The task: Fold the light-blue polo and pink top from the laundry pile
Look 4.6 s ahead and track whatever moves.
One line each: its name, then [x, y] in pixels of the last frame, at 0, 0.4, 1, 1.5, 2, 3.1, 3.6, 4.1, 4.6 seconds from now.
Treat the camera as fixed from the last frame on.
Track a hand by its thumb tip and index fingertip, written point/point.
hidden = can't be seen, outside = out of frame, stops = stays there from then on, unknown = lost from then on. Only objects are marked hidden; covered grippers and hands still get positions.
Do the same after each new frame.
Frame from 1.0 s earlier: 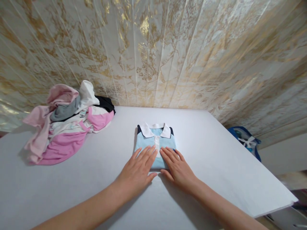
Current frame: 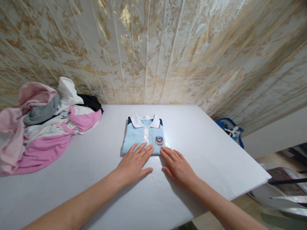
left hand: [152, 167]/[155, 149] [156, 169]/[159, 151] [154, 167]/[159, 151] [154, 167]/[158, 151] [138, 143]/[136, 136] [126, 158]/[124, 156] [125, 159]/[125, 162] [128, 155]/[129, 156] [129, 152]/[133, 148]
right hand: [164, 166]/[159, 151] [166, 156]/[160, 145] [169, 140]/[160, 136] [170, 138]/[162, 134] [168, 139]/[161, 135] [165, 139]/[162, 133] [164, 140]/[160, 136] [142, 155]/[134, 145] [140, 149]/[135, 145]

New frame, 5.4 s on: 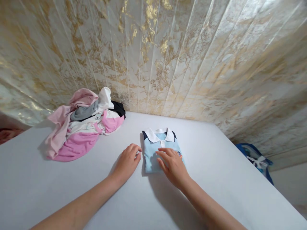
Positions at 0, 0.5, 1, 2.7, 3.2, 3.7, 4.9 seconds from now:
light-blue polo shirt: [162, 149] [162, 149] [164, 151] [220, 131] [218, 125] [219, 133] [219, 133]
pale pink T-shirt: [67, 112] [67, 112] [67, 112] hidden hidden hidden [62, 107]
left hand: [140, 154]/[143, 154] [146, 159]/[150, 151] [145, 157]/[148, 151] unknown
right hand: [158, 159]/[154, 153] [181, 146]/[180, 145] [172, 141]/[176, 144] [203, 143]/[209, 138] [204, 139]/[208, 134] [203, 138]/[206, 132] [170, 146]/[168, 140]

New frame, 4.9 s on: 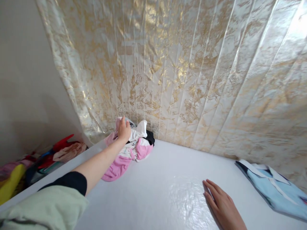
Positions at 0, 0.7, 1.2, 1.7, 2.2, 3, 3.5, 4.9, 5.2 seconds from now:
pale pink T-shirt: [115, 133] [156, 199] [156, 200] [155, 204] [165, 196] [169, 166] [190, 216] [183, 208] [181, 206]
left hand: [129, 120]/[127, 115] [195, 154]/[196, 155] [152, 179]/[150, 165] [144, 170]/[144, 169] [141, 158]/[138, 157] [160, 132]/[161, 131] [167, 172]/[167, 174] [150, 150]/[150, 146] [164, 164]/[165, 160]
right hand: [206, 192]/[203, 182] [211, 194]/[204, 184] [219, 188]/[211, 185] [217, 191]/[213, 186] [234, 171]/[227, 168] [234, 138]/[228, 141] [227, 190]/[226, 187] [221, 188]/[218, 177] [204, 190]/[205, 178]

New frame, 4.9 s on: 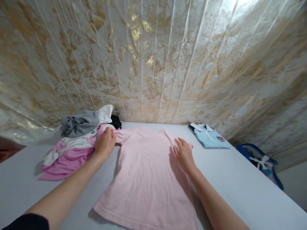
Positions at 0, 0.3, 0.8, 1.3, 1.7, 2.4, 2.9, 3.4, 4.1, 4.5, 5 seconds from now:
pale pink T-shirt: [149, 172] [149, 172] [149, 169] [151, 170] [152, 169] [148, 170] [148, 171] [148, 171] [150, 168] [148, 166] [151, 165]
left hand: [114, 135]/[113, 131] [130, 144]/[132, 140] [122, 144]/[125, 144] [121, 146]/[121, 143] [125, 148]/[127, 150] [116, 174]/[115, 158] [125, 151]/[129, 148] [139, 145]/[135, 140] [150, 150]/[148, 142] stops
right hand: [176, 148]/[175, 141] [165, 153]/[166, 145] [160, 149]/[160, 141] [147, 164]/[146, 153] [147, 165]/[146, 154] [148, 165]/[146, 155] [149, 182]/[146, 168] [163, 143]/[163, 139] [139, 137]/[137, 134] [143, 133]/[143, 129] [171, 136]/[171, 132]

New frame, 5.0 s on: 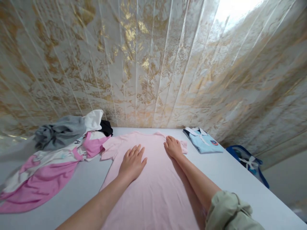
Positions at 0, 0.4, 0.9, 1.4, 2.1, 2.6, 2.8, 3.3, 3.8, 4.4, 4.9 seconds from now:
left hand: [145, 158]/[144, 149] [145, 158]/[143, 148] [145, 158]/[143, 148] [145, 158]/[143, 148] [145, 158]/[144, 148] [145, 158]/[143, 148] [144, 158]/[142, 148] [143, 157]/[141, 148] [134, 138]/[132, 133] [138, 144]/[137, 137] [138, 144]/[139, 141]
right hand: [167, 142]/[167, 137] [186, 142]/[186, 146] [187, 146]/[188, 144] [176, 144]/[176, 142] [159, 136]/[159, 133] [164, 150]/[167, 143] [177, 153]/[180, 146] [160, 140]/[162, 135] [162, 140]/[163, 134] [156, 144]/[160, 137] [177, 189]/[176, 172]

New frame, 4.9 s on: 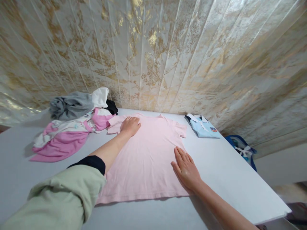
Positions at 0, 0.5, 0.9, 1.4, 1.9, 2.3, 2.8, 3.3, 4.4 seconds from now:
pale pink T-shirt: [147, 153] [147, 153] [147, 153] [150, 149] [149, 149] [148, 149] [148, 152] [141, 154] [144, 157]
left hand: [141, 124]/[141, 121] [127, 170]/[132, 156] [117, 200]/[122, 190] [120, 196]/[120, 192] [123, 194]/[129, 192] [155, 227]/[160, 204] [159, 229]/[158, 200] [156, 212]/[156, 198] unknown
right hand: [172, 161]/[173, 149] [175, 163]/[175, 150] [162, 196]/[153, 183] [166, 182]/[162, 186] [165, 184]/[164, 190] [161, 162]/[157, 162] [156, 127]/[154, 125] [151, 116]/[150, 117] [150, 115]/[149, 115]

